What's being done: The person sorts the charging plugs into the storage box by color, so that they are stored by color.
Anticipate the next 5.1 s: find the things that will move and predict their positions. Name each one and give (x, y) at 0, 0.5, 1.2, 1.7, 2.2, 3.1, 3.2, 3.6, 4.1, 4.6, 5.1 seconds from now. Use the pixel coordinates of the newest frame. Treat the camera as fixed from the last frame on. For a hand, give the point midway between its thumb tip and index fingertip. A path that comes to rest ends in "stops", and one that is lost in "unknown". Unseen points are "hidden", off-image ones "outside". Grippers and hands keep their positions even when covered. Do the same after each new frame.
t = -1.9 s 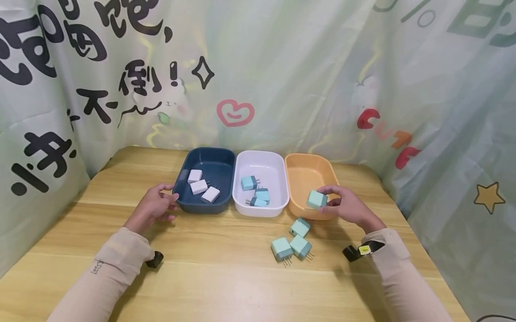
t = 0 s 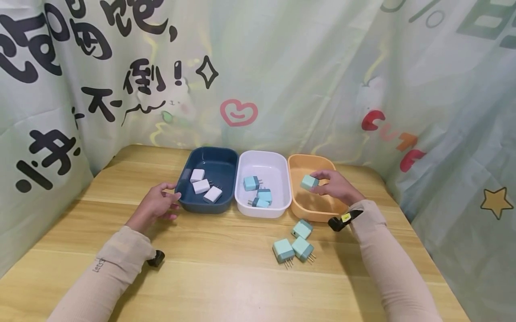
right hand: (315, 185) (312, 181) (308, 177) (309, 175) (317, 180) (318, 205) (318, 208) (316, 221) (313, 231) (311, 235) (311, 239)

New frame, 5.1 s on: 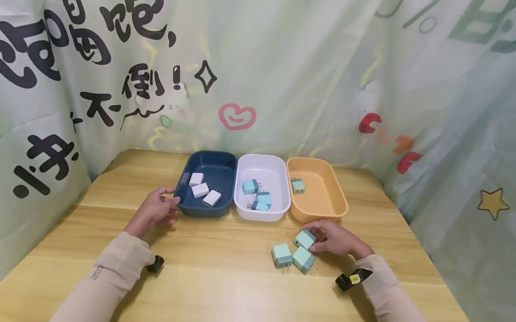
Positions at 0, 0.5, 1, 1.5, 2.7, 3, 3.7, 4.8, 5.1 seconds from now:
mint green charging plug: (305, 239) (307, 241) (307, 235) (308, 227) (311, 199) (312, 193) (314, 185) (316, 178) (321, 197)
right hand: (310, 241) (314, 245) (316, 237) (316, 230) (318, 203) (320, 197) (322, 188) (322, 179) (326, 178)

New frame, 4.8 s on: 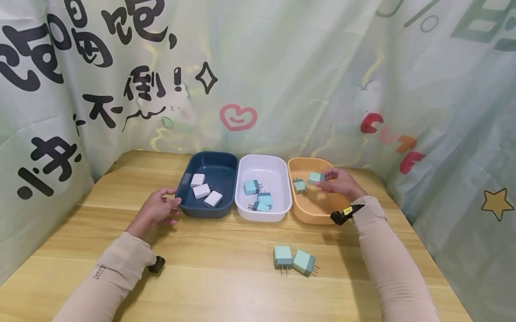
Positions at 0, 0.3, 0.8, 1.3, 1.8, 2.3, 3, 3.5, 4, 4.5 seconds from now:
mint green charging plug: (317, 179) (323, 198) stops
mint green charging plug: (304, 262) (304, 262) (304, 262) (304, 262) (304, 262) (304, 263) (308, 248) (308, 227) (309, 208) (310, 193)
right hand: (324, 179) (328, 178) (329, 189) (319, 220) (313, 254) (311, 263) (317, 251) (316, 230) (317, 211) (319, 195)

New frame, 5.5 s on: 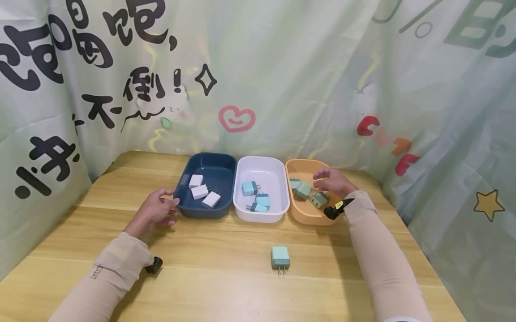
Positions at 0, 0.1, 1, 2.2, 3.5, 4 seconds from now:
mint green charging plug: (280, 258) (280, 258) (280, 258) (280, 257) (290, 226) (299, 203)
right hand: (318, 182) (319, 181) (314, 195) (288, 254) (294, 230) (304, 207)

